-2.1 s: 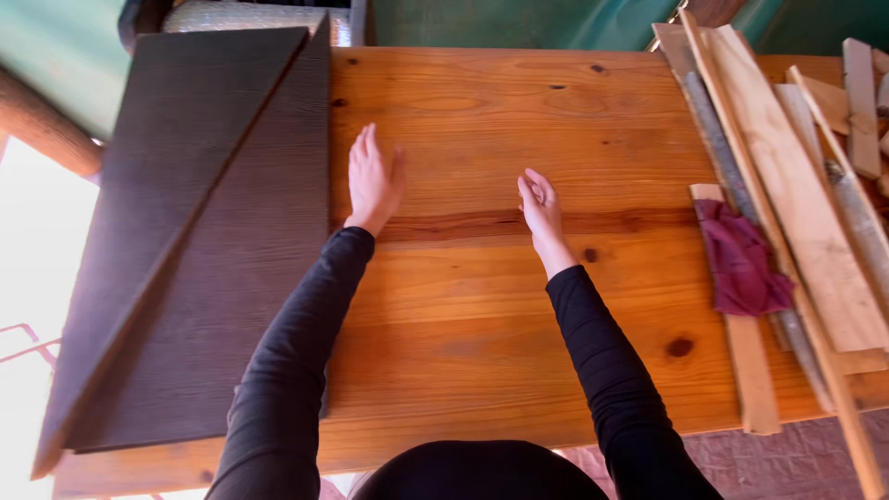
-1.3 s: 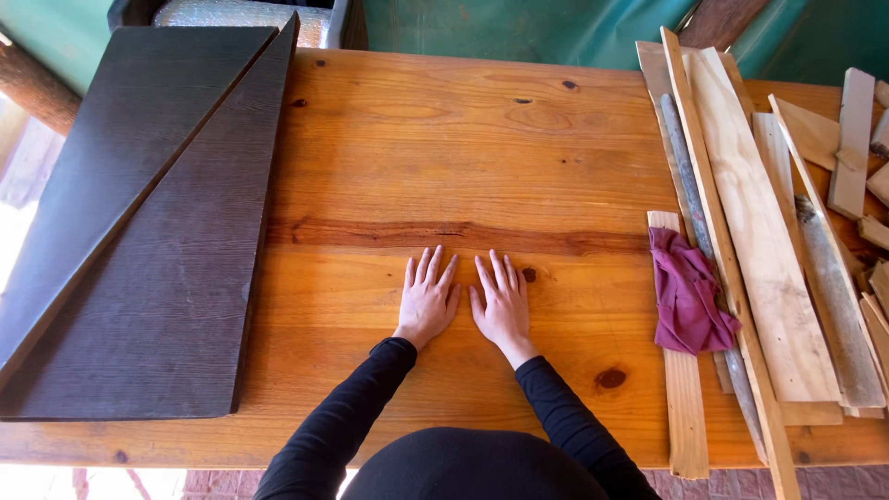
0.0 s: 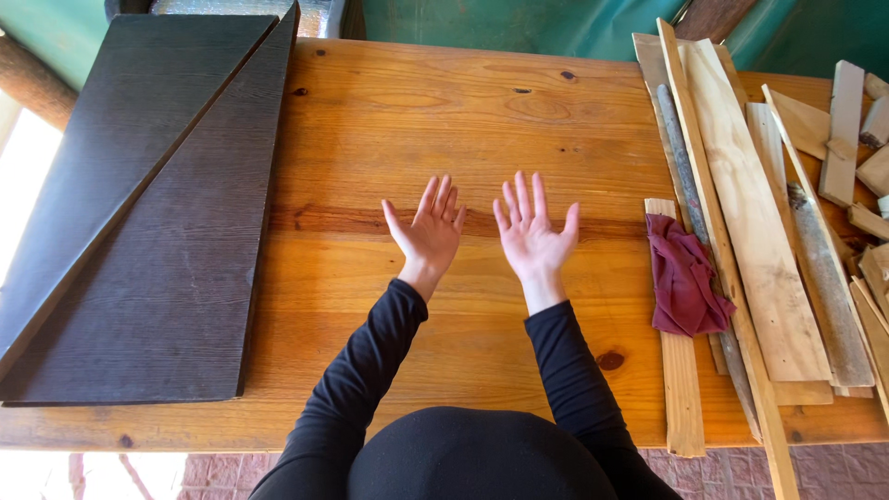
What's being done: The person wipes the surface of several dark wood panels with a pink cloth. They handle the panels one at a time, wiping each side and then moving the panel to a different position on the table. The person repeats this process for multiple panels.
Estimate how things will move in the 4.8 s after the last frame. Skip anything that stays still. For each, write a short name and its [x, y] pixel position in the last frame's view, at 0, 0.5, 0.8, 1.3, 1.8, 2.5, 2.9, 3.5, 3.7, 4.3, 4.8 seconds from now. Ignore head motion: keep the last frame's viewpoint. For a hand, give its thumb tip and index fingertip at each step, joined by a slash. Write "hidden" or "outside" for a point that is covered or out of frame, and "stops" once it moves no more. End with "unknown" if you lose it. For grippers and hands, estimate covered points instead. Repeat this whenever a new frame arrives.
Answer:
left hand: [392, 203]/[432, 187] [363, 196]/[413, 153] [360, 196]/[412, 151] [362, 197]/[413, 149] [361, 196]/[414, 150] [467, 200]/[455, 157] [465, 197]/[455, 160] [471, 195]/[458, 156] [471, 197]/[459, 158] [459, 178]/[459, 151] [358, 209]/[402, 163]
right hand: [568, 204]/[533, 184] [589, 195]/[552, 155] [588, 192]/[549, 153] [585, 191]/[544, 152] [586, 193]/[544, 153] [477, 200]/[496, 157] [478, 197]/[494, 158] [475, 194]/[492, 155] [477, 194]/[491, 155] [511, 175]/[510, 144] [591, 202]/[560, 167]

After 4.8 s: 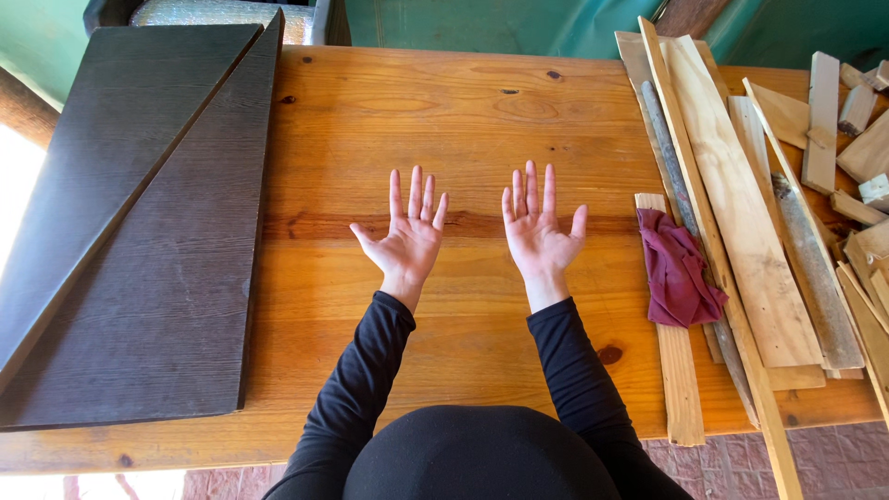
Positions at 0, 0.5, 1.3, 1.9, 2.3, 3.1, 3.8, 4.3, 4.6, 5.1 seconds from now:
pink cloth: [676, 272] [676, 272] [676, 272] [684, 267] [677, 268] [629, 266] [498, 288] [493, 285] [440, 260] [198, 216]
left hand: [352, 222]/[395, 175] [353, 216]/[397, 172] [385, 230]/[430, 199] [600, 330]/[593, 302] [606, 334]/[600, 301] [553, 308]/[548, 279] [417, 302]/[412, 274] [415, 300]/[410, 272] [359, 282]/[354, 252] [173, 241]/[168, 215]
right hand: [584, 207]/[552, 173] [577, 203]/[549, 172] [617, 238]/[589, 206] [650, 261]/[671, 235] [654, 259]/[661, 238] [620, 255]/[620, 233] [481, 280]/[483, 257] [485, 278]/[483, 255] [443, 250]/[447, 229] [213, 205]/[202, 177]

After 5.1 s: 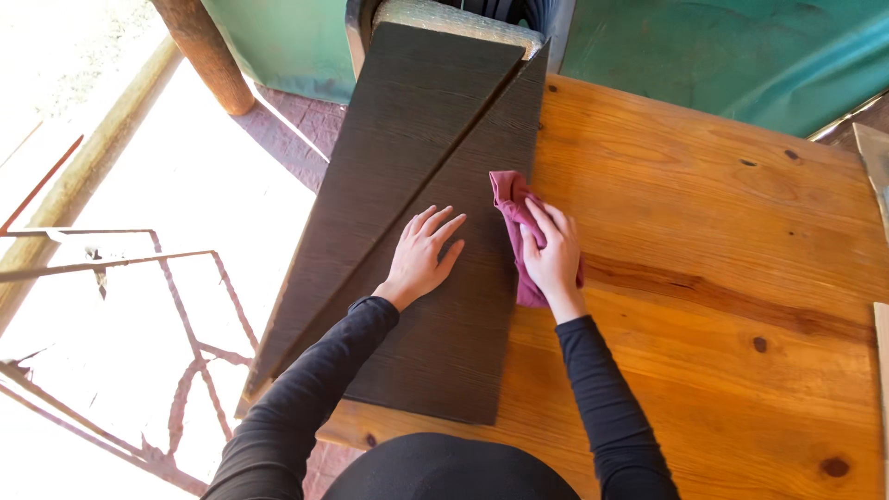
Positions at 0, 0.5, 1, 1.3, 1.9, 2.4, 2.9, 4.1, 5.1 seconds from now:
pink cloth: [528, 236] [515, 145] [553, 65] [549, 67] [517, 110] [540, 74] [518, 135] [507, 144] [486, 185]
left hand: [462, 244]/[464, 219] [502, 195]/[498, 162] [507, 187]/[501, 156] [506, 183]/[501, 152] [507, 182]/[502, 150] [505, 182]/[500, 149] [500, 182]/[497, 145] [475, 261]/[474, 222] [465, 234]/[466, 199]
right hand: [522, 223]/[526, 198] [505, 148]/[500, 129] [544, 64]/[546, 50] [539, 68]/[540, 53] [508, 118]/[502, 104] [528, 75]/[529, 60] [506, 140]/[503, 124] [495, 148]/[492, 136] [473, 189]/[471, 171]

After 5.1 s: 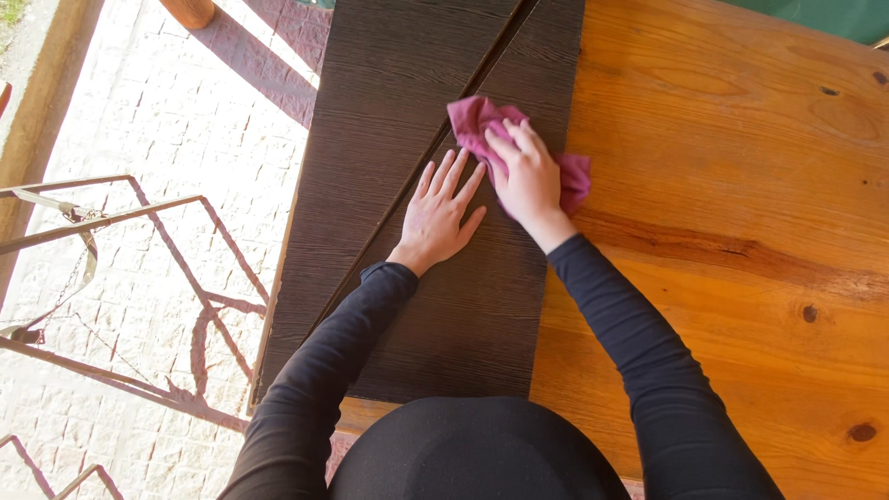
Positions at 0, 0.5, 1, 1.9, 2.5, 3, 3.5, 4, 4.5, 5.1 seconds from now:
pink cloth: [511, 153] [515, 134] [521, 138] [490, 246] [481, 305] [479, 280] [460, 220] [390, 326] [359, 373] [376, 378]
left hand: [484, 210]/[485, 168] [459, 259]/[460, 215] [458, 266]/[455, 220] [448, 309]/[439, 259] [411, 319]/[413, 282] [401, 347]/[401, 308] [390, 362]/[390, 324] [358, 389]/[376, 354] [345, 406]/[369, 395] [347, 414]/[366, 401]
right hand: [493, 152]/[490, 128] [494, 135]/[490, 110] [496, 133]/[492, 109] [471, 237]/[463, 214] [466, 294]/[453, 274] [466, 276]/[452, 256] [445, 214]/[432, 191] [394, 307]/[373, 289] [368, 358]/[343, 339] [376, 370]/[349, 357]

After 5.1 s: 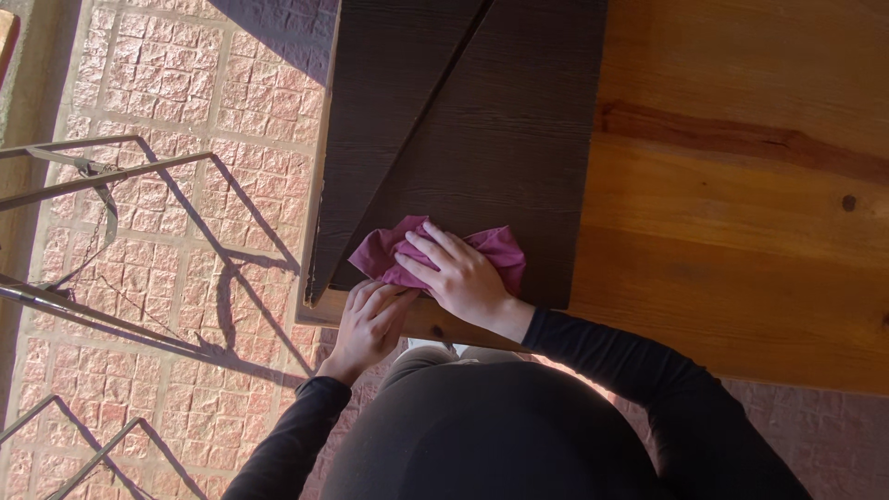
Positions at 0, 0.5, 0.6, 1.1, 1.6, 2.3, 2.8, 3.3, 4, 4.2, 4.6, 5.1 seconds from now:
pink cloth: [436, 257] [488, 202] [478, 229] [655, 203] [831, 237] [814, 244] outside outside outside stops
left hand: [402, 307]/[421, 292] [417, 301]/[434, 285] [417, 297]/[434, 281] [557, 258]/[562, 232] [788, 237]/[790, 203] [765, 235]/[766, 203] [794, 235]/[797, 206] outside [822, 236]/[832, 200] [744, 228]/[756, 192] [713, 243]/[720, 207] [569, 147]/[567, 117]
right hand: [425, 269]/[401, 252] [474, 204]/[460, 182] [467, 237]/[450, 218] [644, 209]/[643, 182] [844, 226]/[857, 197] [824, 233]/[835, 209] outside outside outside [805, 231]/[818, 199] [775, 232]/[796, 201] [618, 176]/[599, 194]

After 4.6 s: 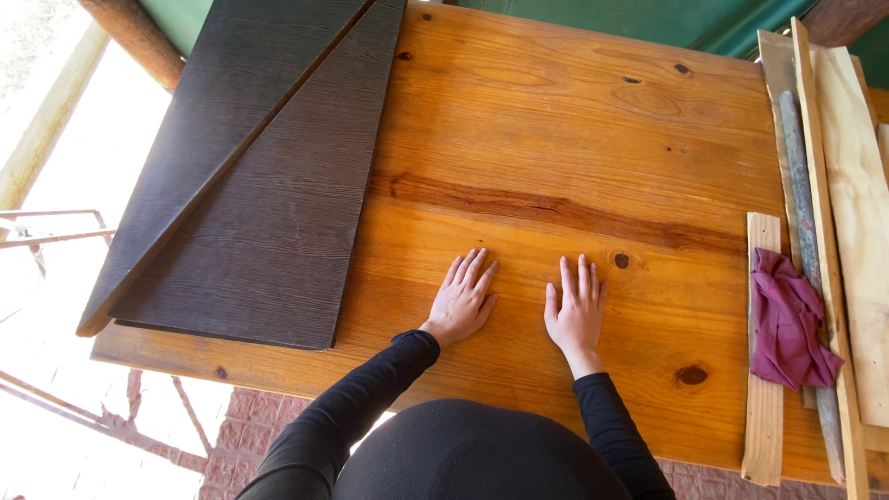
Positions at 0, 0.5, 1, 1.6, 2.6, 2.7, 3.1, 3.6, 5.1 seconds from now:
pink cloth: [789, 325] [789, 325] [789, 325] [789, 325] [789, 325] [789, 325] [789, 325] [789, 325] [777, 311]
triangular dark wood panel: [285, 215] [285, 215] [297, 213] [340, 230] [615, 275] [628, 274] [637, 278] [640, 278] [672, 277]
left hand: [495, 297]/[496, 266] [321, 207]/[309, 182] [283, 184]/[252, 167] [309, 182]/[289, 188] [571, 218]/[551, 212] [589, 219]/[569, 213] [599, 228]/[578, 220] [603, 235]/[586, 224] [636, 344]/[629, 312]
right hand: [547, 288]/[559, 260] [399, 236]/[394, 253] [346, 260]/[363, 275] [386, 263]/[416, 251] [681, 304]/[694, 283] [697, 303]/[711, 287] [704, 307]/[716, 291] [699, 306]/[717, 290] [770, 298]/[785, 280]

